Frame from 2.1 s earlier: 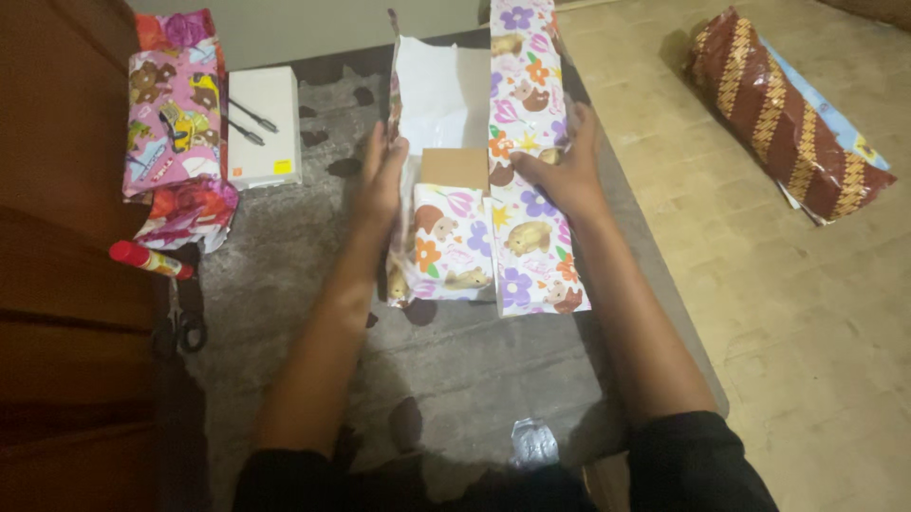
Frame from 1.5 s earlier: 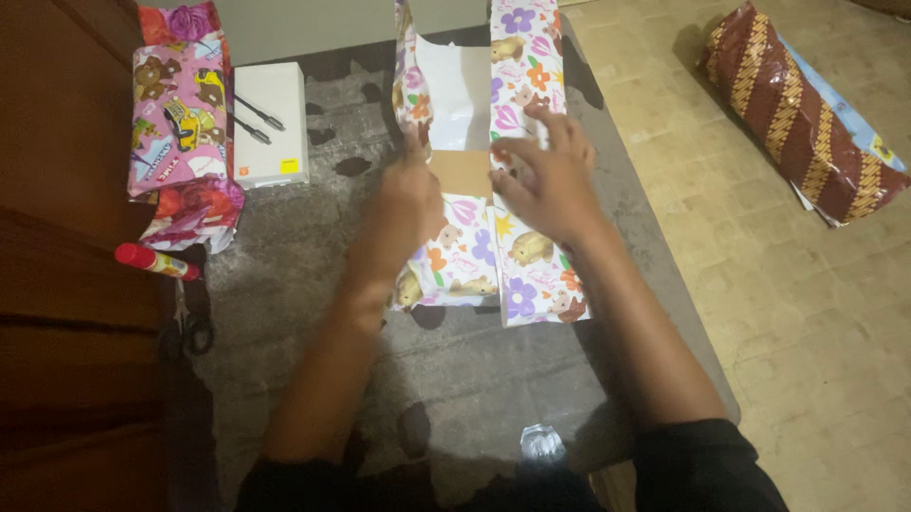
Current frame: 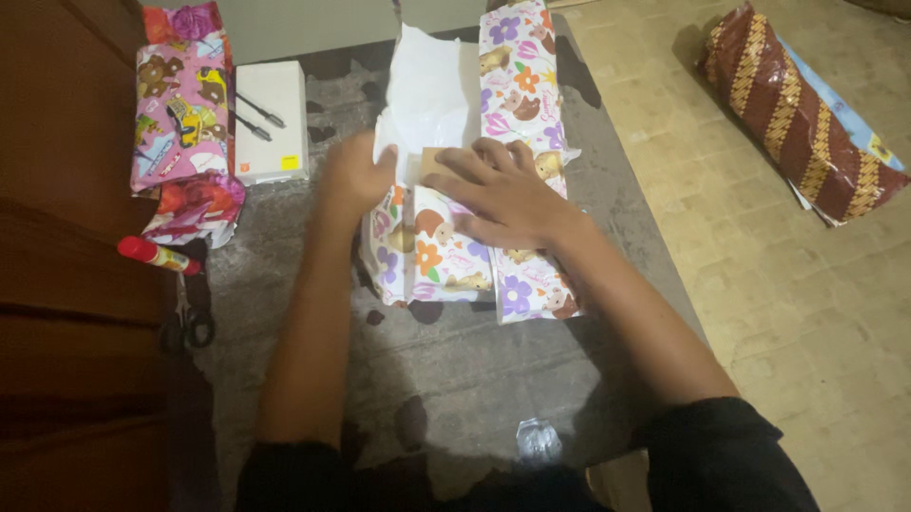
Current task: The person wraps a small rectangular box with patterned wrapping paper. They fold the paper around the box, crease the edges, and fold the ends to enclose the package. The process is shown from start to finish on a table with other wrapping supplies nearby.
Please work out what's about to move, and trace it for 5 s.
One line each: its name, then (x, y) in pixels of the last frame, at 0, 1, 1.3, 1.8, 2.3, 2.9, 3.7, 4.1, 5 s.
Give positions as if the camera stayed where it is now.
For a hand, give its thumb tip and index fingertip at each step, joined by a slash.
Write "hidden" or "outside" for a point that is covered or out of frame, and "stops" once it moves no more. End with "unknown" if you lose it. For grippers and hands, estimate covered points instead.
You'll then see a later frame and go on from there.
left hand: (391, 154)/(385, 151) (402, 113)/(409, 118) (430, 118)/(392, 91) (401, 89)/(407, 103) (441, 128)/(445, 130) (443, 157)/(433, 121) (420, 196)/(414, 173) (434, 293)/(426, 222) (440, 274)/(445, 251)
right hand: (458, 225)/(429, 180) (427, 226)/(432, 153) (428, 226)/(433, 151) (430, 228)/(441, 147) (428, 229)/(438, 149) (436, 222)/(447, 151) (447, 208)/(432, 195) (457, 214)/(441, 195) (442, 211)/(445, 204)

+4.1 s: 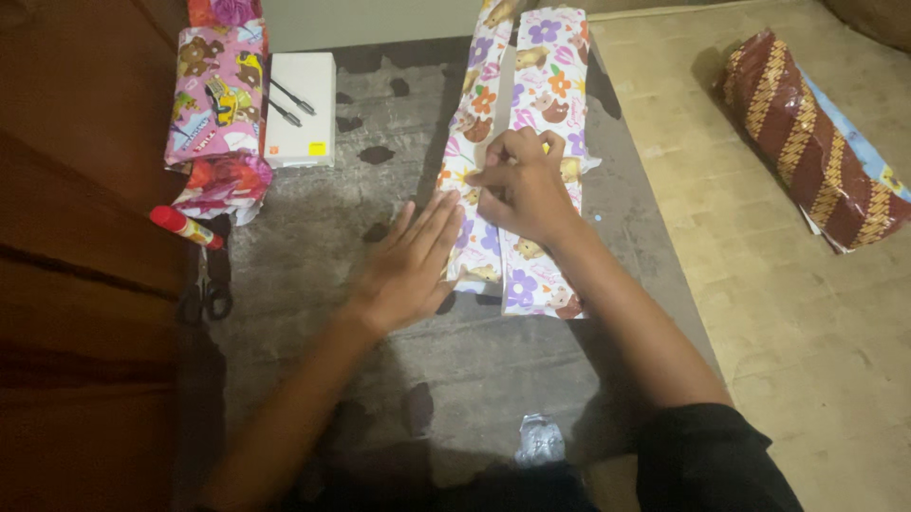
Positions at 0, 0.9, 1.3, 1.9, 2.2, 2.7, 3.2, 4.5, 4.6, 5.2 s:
left hand: (456, 279)/(456, 210) (465, 260)/(471, 239) (510, 319)/(516, 278) (495, 285)/(504, 264) (470, 289)/(487, 243) (468, 281)/(467, 254) (445, 159)/(418, 142) (472, 118)/(458, 115) (472, 121)/(456, 111) (476, 113)/(460, 104)
right hand: (485, 205)/(472, 185) (471, 201)/(474, 195) (521, 145)/(504, 160) (527, 291)/(522, 261) (513, 291)/(506, 253) (500, 289)/(467, 251) (498, 286)/(468, 253) (529, 265)/(491, 235) (537, 247)/(505, 228) (568, 171)/(603, 151)

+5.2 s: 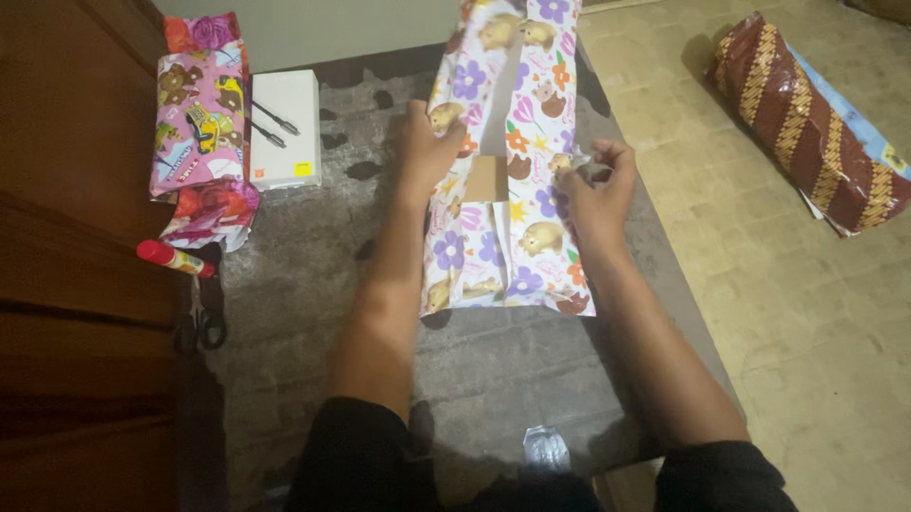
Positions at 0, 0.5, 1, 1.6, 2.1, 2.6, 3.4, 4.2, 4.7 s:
white floral wrapping paper: (508, 168) (508, 171) (508, 167) (515, 167) (518, 184) (503, 184) (489, 187) (496, 192) (505, 195)
small brown cardboard box: (485, 182) (482, 187) (482, 185) (483, 188) (502, 188) (478, 192) (479, 206) (493, 206) (503, 204)
left hand: (461, 124)/(443, 115) (447, 128)/(437, 114) (450, 147)/(439, 122) (446, 135)/(434, 124) (449, 204)/(433, 147) (430, 249)/(383, 177) (450, 271)/(463, 224) (484, 267)/(470, 215) (472, 284)/(485, 230)
right hand: (560, 178)/(595, 154) (535, 142)/(554, 136) (545, 134)/(562, 115) (557, 160)/(565, 122) (559, 151)/(582, 120) (572, 198)/(611, 150) (515, 248)/(528, 224) (504, 315)/(525, 252) (553, 309)/(549, 249)

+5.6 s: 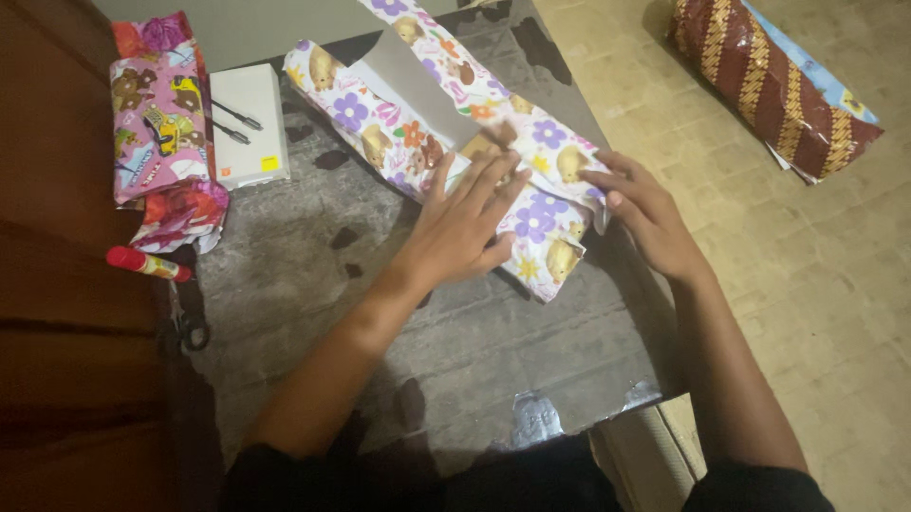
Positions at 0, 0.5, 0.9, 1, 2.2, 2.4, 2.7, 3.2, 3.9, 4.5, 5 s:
white floral wrapping paper: (470, 149) (464, 149) (466, 150) (468, 149) (431, 156) (432, 156) (433, 158) (439, 167) (449, 167) stops
left hand: (508, 239)/(523, 170) (527, 214)/(554, 178) (532, 216)/(551, 173) (529, 214)/(545, 167) (513, 188)/(524, 158) (505, 187)/(522, 159) (486, 181)/(515, 159) (516, 194)/(507, 145) (501, 185)/(507, 144) (481, 178)/(475, 144) (456, 179)/(457, 143)
right hand: (610, 199)/(589, 177) (578, 236)/(564, 202) (571, 230)/(572, 197) (574, 228)/(571, 198) (560, 167)/(587, 121) (537, 233)/(558, 182) (509, 215)/(541, 161) (550, 203)/(553, 153) (514, 193)/(521, 144) (498, 193)/(491, 151) (479, 214)/(496, 146)

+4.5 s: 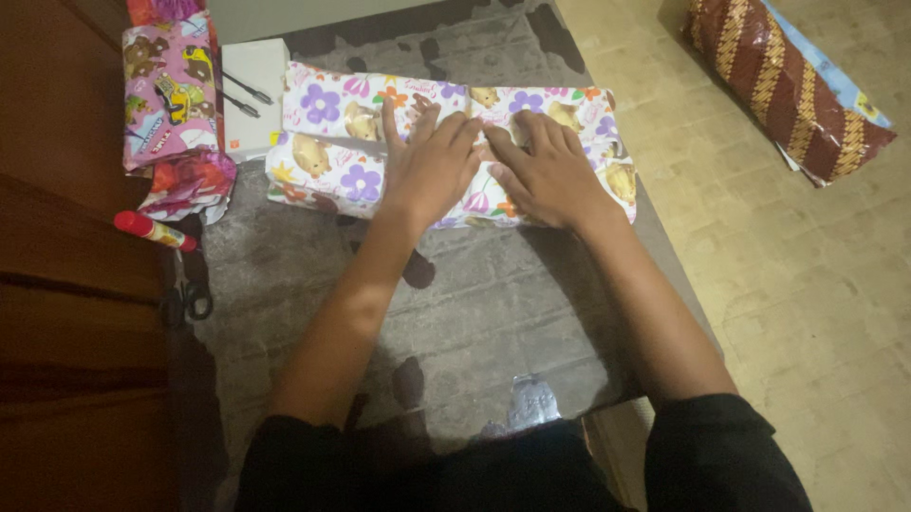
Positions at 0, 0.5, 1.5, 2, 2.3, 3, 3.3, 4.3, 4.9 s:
left hand: (480, 155)/(477, 121) (454, 152)/(457, 116) (297, 195)/(279, 216) (284, 218)/(285, 205) (276, 222)/(262, 225) (285, 187)/(291, 174) (317, 169)/(317, 146) (361, 176)/(388, 160) (422, 194)/(402, 178)
right hand: (496, 170)/(492, 129) (476, 191)/(498, 124) (471, 191)/(471, 130) (470, 191)/(471, 130) (469, 191)/(470, 129) (458, 180)/(465, 129) (458, 188)/(467, 137) (454, 205)/(461, 128) (460, 223)/(459, 189)

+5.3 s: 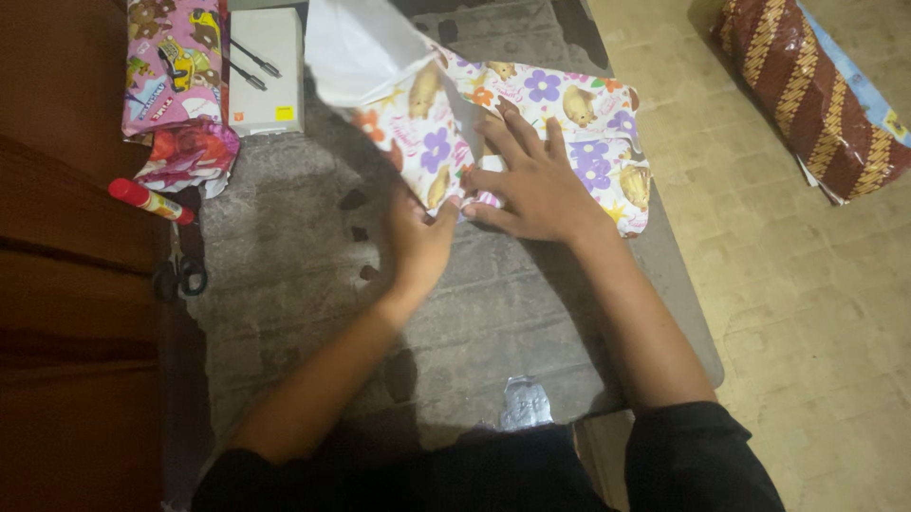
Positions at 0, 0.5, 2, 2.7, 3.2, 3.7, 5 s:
white floral wrapping paper: (484, 135) (532, 136) (545, 141) (544, 142) (545, 142) (460, 183) (435, 179)
left hand: (454, 198)/(425, 158) (471, 210)/(469, 160) (527, 220)/(532, 181) (516, 219)/(531, 187) (519, 204)/(551, 168) (468, 223)/(450, 187) (428, 181)/(388, 111)
right hand: (468, 216)/(473, 190) (518, 180)/(509, 110) (588, 181)/(622, 140) (608, 186)/(645, 151) (608, 194)/(635, 162) (481, 277)/(538, 183) (459, 134)/(436, 113)

